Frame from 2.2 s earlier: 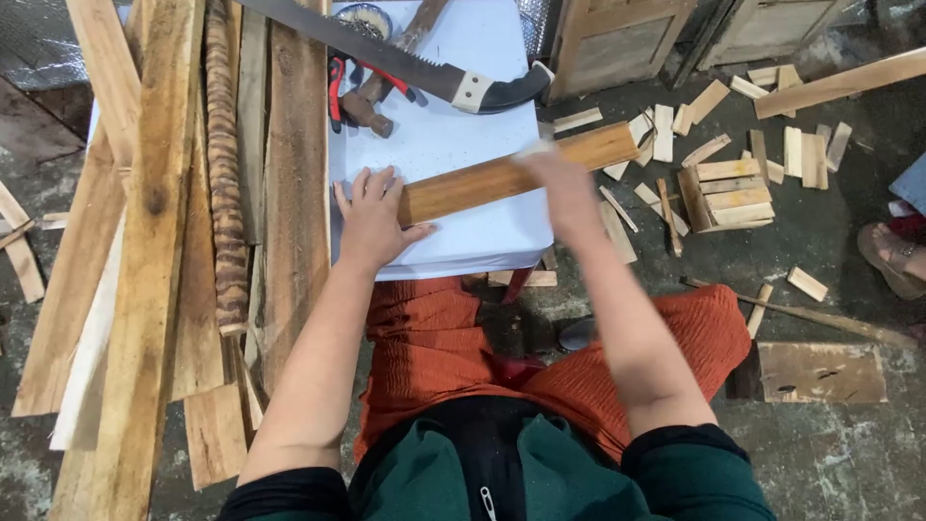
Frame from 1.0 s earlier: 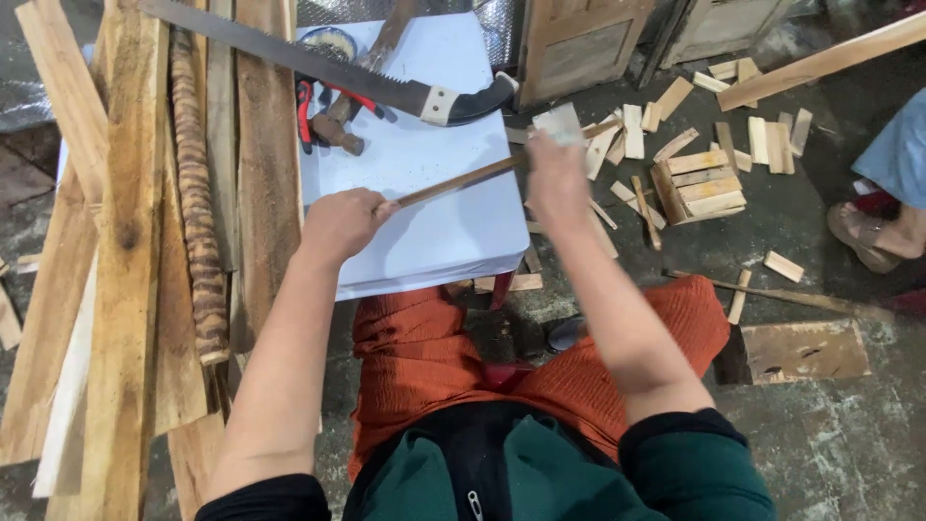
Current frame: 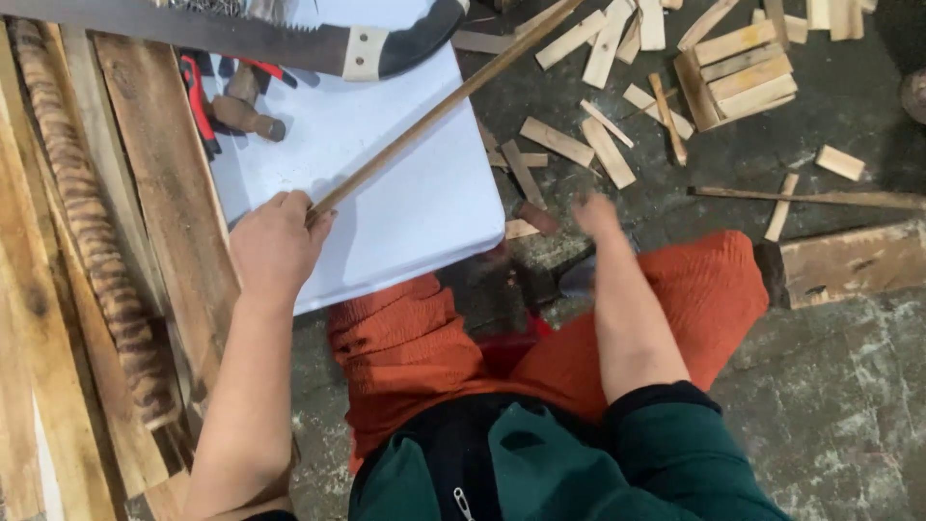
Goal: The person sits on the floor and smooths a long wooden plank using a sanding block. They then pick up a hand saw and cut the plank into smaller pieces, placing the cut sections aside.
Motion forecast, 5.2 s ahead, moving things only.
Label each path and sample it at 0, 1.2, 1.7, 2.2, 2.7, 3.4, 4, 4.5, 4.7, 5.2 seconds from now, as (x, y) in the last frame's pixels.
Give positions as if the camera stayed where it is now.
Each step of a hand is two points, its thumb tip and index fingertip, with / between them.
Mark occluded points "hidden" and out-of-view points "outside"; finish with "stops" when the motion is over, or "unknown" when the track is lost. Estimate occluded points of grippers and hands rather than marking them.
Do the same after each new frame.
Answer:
long golden-brown wooden plank: (446, 106) (425, 161) (431, 143) (420, 123) (298, 70) (191, 111) (275, 98) (400, 81) (398, 88) (405, 87)
small grey sandpaper piece: (538, 219) (531, 223) (581, 164) (468, 63) (304, 256) (522, 134) (345, 166) (340, 232) (324, 246) (300, 268)
left hand: (325, 219)/(302, 211) (316, 224)/(306, 223) (313, 216)/(294, 201) (277, 204)/(264, 188) (202, 193)/(157, 197) (141, 238)/(102, 230) (186, 250)/(153, 257) (257, 225)/(237, 210) (244, 230)/(223, 215) (265, 238)/(247, 222)
right hand: (577, 195)/(581, 198) (541, 220)/(543, 228) (597, 157)/(613, 160) (468, 113)/(446, 70) (321, 296)/(278, 296) (513, 153)/(497, 137) (349, 195)/(338, 178) (352, 255)/(343, 227) (338, 273)/(330, 265) (292, 272)/(281, 264)

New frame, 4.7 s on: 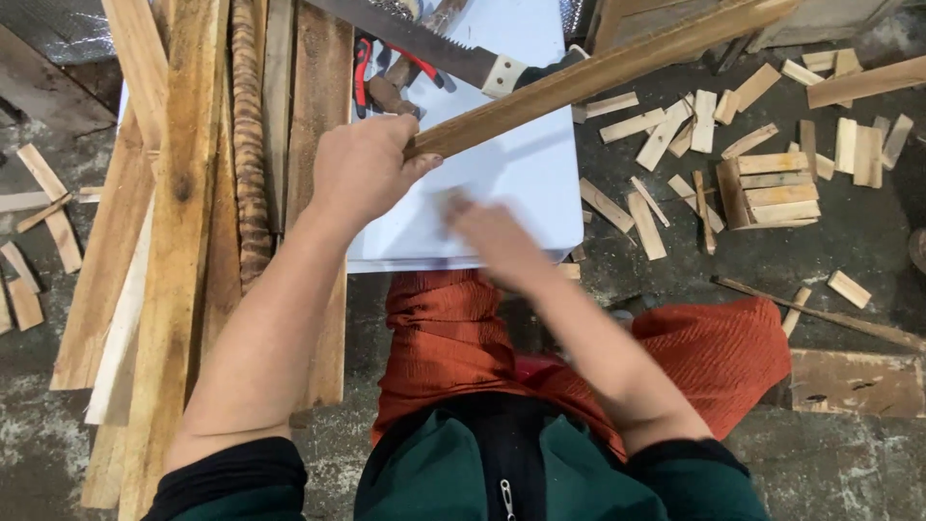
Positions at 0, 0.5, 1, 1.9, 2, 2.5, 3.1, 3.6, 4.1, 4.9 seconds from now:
long golden-brown wooden plank: (596, 75) (598, 78) (581, 159) (575, 159) (574, 159) (575, 182) (569, 175) (560, 173) (557, 167) (560, 161)
small grey sandpaper piece: (450, 204) (414, 222) (626, 133) (615, 129) (718, 122) (518, 141) (439, 160) (682, 158) (583, 142) (662, 155)
left hand: (426, 159)/(410, 144) (435, 172)/(421, 156) (457, 186)/(449, 170) (444, 174)/(430, 168) (444, 174)/(429, 168) (436, 156)/(419, 154) (415, 152)/(423, 157) stops
right hand: (472, 222)/(461, 217) (422, 217)/(409, 210) (601, 166)/(620, 132) (613, 159)/(604, 129) (687, 150)/(696, 119) (521, 182)/(505, 155) (444, 205)/(425, 176) (645, 182)/(656, 158) (567, 181)/(567, 152) (640, 188)/(644, 165)

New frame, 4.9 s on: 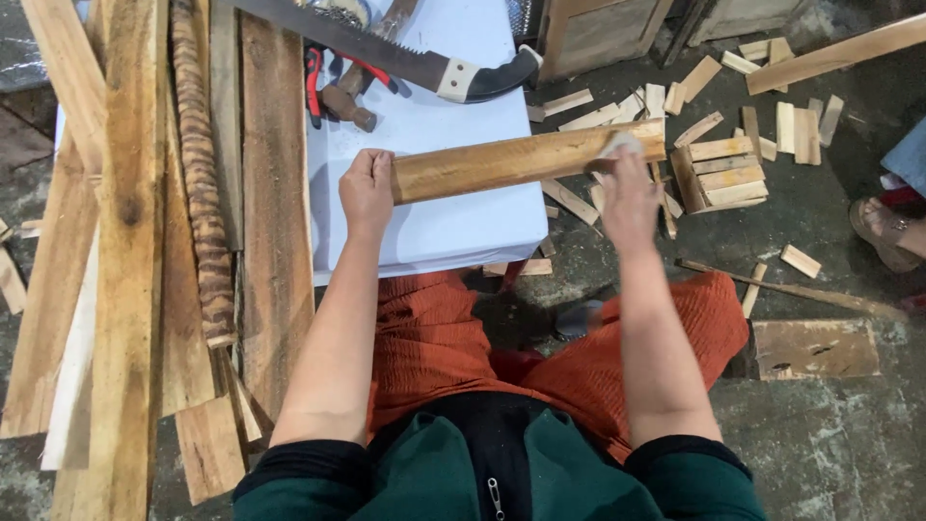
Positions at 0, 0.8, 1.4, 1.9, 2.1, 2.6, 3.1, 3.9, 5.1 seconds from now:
small grey sandpaper piece: (621, 146) (619, 153) (437, 177) (487, 160) (633, 146) (394, 181) (637, 147) (518, 142) (562, 134)
left hand: (383, 155)/(391, 160) (380, 171)/(384, 161) (374, 170)/(386, 160) (375, 167)/(386, 161) (377, 168)/(388, 163) (369, 168)/(381, 164) (375, 172)/(387, 166) (374, 160)/(380, 159) (377, 157)/(374, 146)
right hand: (603, 180)/(605, 157) (599, 181)/(595, 167) (390, 225)/(387, 181) (498, 167)/(494, 163) (638, 155)/(636, 155) (413, 177)/(415, 189) (657, 147)/(649, 157) (451, 203)/(471, 151) (560, 169)/(550, 148)

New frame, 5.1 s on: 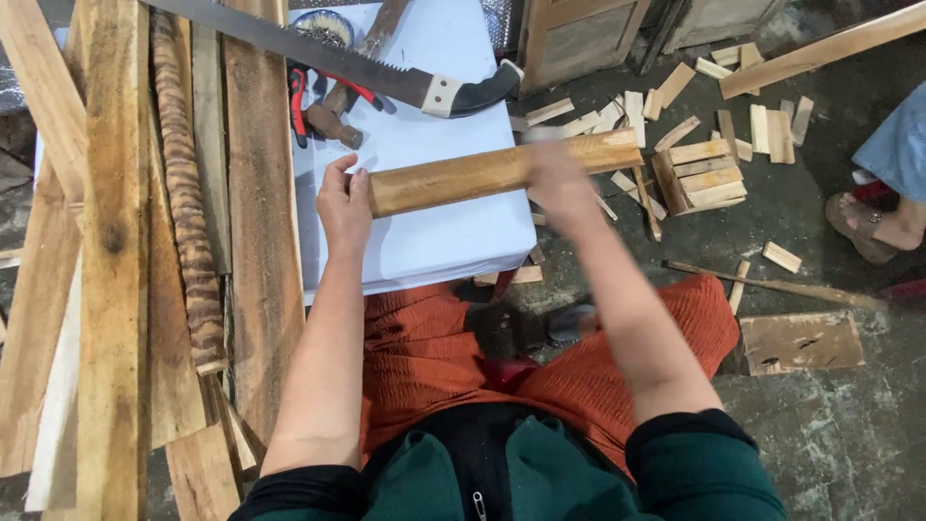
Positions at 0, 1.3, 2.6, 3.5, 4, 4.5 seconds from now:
long golden-brown wooden plank: (501, 171) (535, 155) (488, 173) (498, 174) (493, 173) (494, 166)
small grey sandpaper piece: (543, 139) (438, 135) (618, 156) (565, 157) (589, 149) (649, 151)
left hand: (359, 171)/(355, 160) (407, 196)/(391, 162) (344, 168)/(351, 150) (346, 173)/(360, 160) (349, 174)/(358, 159) (356, 195)/(345, 147)
right hand: (543, 173)/(531, 153) (441, 183)/(430, 151) (590, 171)/(589, 160) (553, 182)/(549, 169) (586, 175)/(594, 163) (676, 162)/(663, 154)

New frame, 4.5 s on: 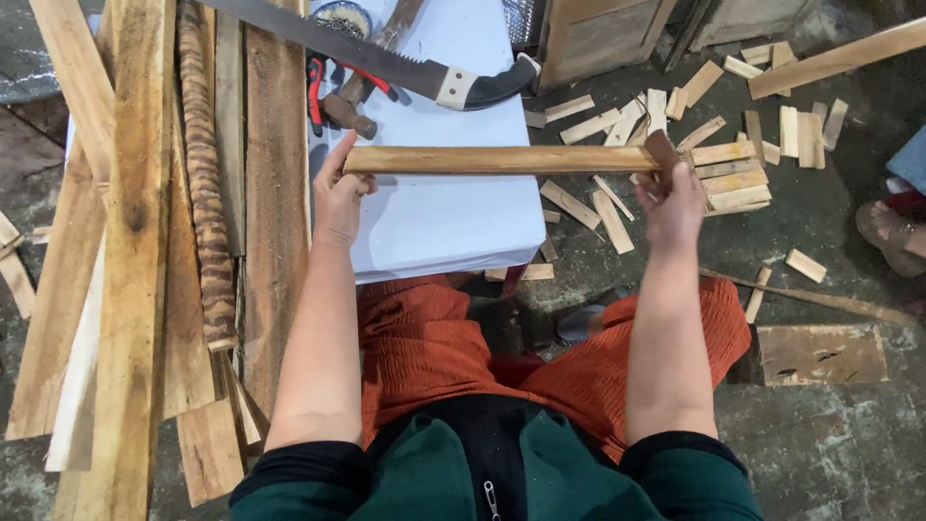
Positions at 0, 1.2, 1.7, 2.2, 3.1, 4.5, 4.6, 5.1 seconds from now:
long golden-brown wooden plank: (502, 159) (490, 166) (506, 162) (502, 165) (506, 165) (520, 155) (520, 154) (524, 146)
small grey sandpaper piece: (661, 151) (635, 146) (463, 158) (436, 156) (383, 139) (626, 106) (665, 100) (382, 123)
left hand: (363, 182)/(355, 133) (371, 156)/(371, 151) (370, 162)/(351, 135) (360, 158)/(349, 136) (359, 159)/(356, 137) (376, 167)/(378, 158) stops
right hand: (687, 162)/(675, 154) (613, 170)/(616, 153) (484, 192)/(471, 172) (450, 195)/(442, 173) (388, 188)/(378, 159) (637, 132)/(621, 110) (659, 135)/(666, 110) (407, 170)/(384, 143)

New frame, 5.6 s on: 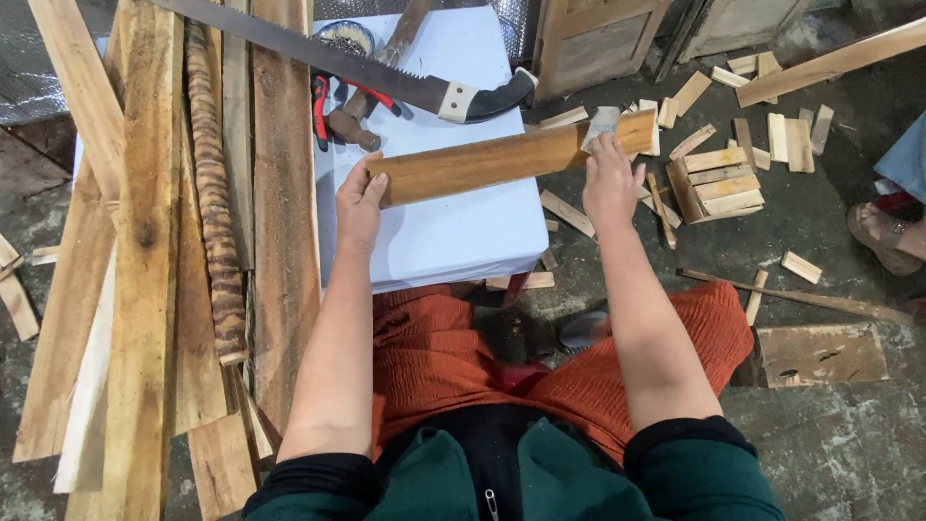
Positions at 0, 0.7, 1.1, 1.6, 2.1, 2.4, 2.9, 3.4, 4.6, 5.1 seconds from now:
long golden-brown wooden plank: (509, 158) (505, 172) (499, 175) (497, 171) (496, 177) (499, 173) (494, 176) (501, 172) stops
small grey sandpaper piece: (600, 126) (420, 158) (543, 153) (471, 160) (455, 162) (401, 181) (620, 159) (446, 165) (552, 152) (469, 158)
left hand: (381, 175)/(379, 154) (376, 172)/(364, 156) stops
right hand: (587, 162)/(583, 147) (432, 207)/(415, 178) (557, 180)/(546, 171) (463, 185)/(480, 154) (470, 173)/(458, 161) (398, 203)/(384, 179) (607, 167)/(615, 178) (439, 175)/(439, 174) (559, 154)/(562, 171) (468, 170)/(469, 174)

